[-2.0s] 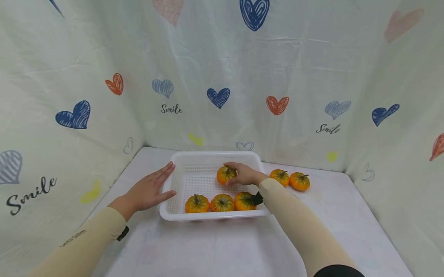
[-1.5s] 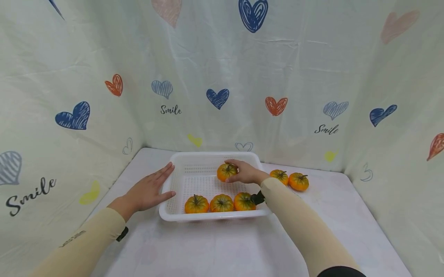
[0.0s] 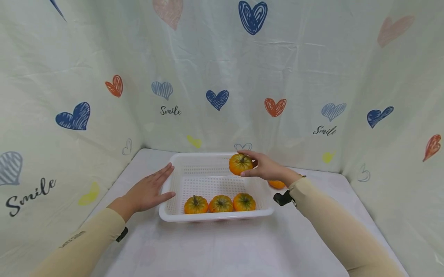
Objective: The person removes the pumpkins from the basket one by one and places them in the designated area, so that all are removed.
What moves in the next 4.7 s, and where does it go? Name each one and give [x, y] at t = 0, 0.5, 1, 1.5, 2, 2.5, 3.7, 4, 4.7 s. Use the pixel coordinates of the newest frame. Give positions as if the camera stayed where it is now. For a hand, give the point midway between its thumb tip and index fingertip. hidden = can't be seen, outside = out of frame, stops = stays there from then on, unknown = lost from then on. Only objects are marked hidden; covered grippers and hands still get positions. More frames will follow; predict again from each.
small orange pumpkin: [241, 164] [259, 163] [278, 167] [294, 175] [306, 179] [316, 182] [322, 184] stops
right hand: [237, 164] [256, 163] [276, 167] [293, 174] [305, 179] [314, 180] [323, 184] stops

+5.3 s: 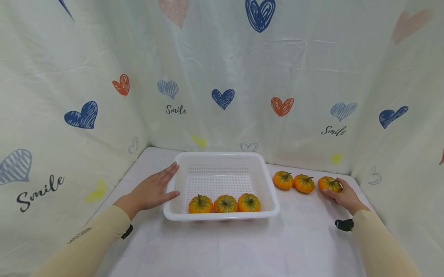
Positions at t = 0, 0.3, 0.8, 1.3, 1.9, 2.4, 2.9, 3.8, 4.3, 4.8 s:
right hand: [332, 185] [332, 185] [330, 186] [329, 185] [329, 185] [329, 185] [331, 189] [340, 177] [301, 154] [253, 151]

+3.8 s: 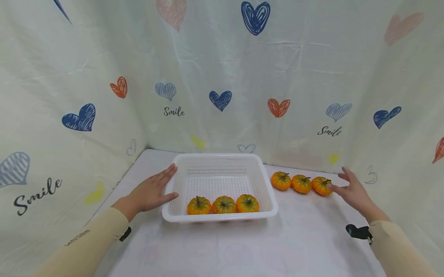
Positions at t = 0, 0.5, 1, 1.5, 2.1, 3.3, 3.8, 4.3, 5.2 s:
small orange pumpkin: [224, 205] [224, 205] [224, 205] [224, 205] [224, 205] [224, 205] [224, 205] [220, 200] [217, 192]
right hand: [336, 177] [298, 154] [250, 152] [226, 155] [205, 174] [214, 192] [221, 202] [219, 199] [213, 192]

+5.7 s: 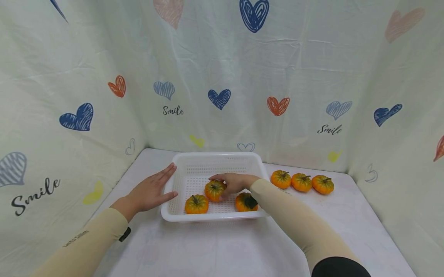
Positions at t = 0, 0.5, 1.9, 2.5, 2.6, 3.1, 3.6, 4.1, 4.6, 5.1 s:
small orange pumpkin: [215, 191] [215, 190] [217, 178] [222, 173] [223, 172] [229, 168] [233, 167] [241, 167] [251, 165] [269, 165]
right hand: [212, 191] [211, 191] [212, 178] [217, 173] [218, 172] [225, 168] [229, 166] [237, 167] [249, 165] [267, 164]

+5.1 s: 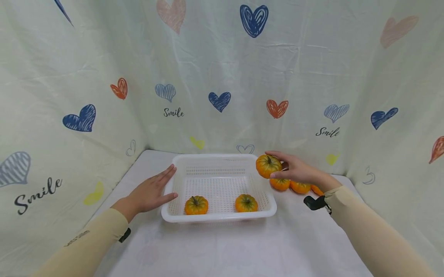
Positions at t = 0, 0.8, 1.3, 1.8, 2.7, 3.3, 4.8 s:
small orange pumpkin: [268, 166] [291, 178] [289, 189] [287, 197] stops
right hand: [266, 166] [290, 178] [288, 189] [286, 197] stops

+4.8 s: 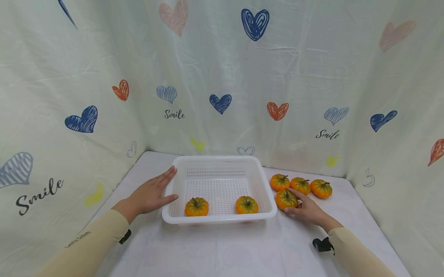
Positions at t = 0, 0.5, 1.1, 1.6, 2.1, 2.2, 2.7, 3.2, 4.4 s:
right hand: [285, 201] [285, 201] [287, 202] [298, 199] [303, 186] [303, 184] [295, 176] [282, 169] [244, 168]

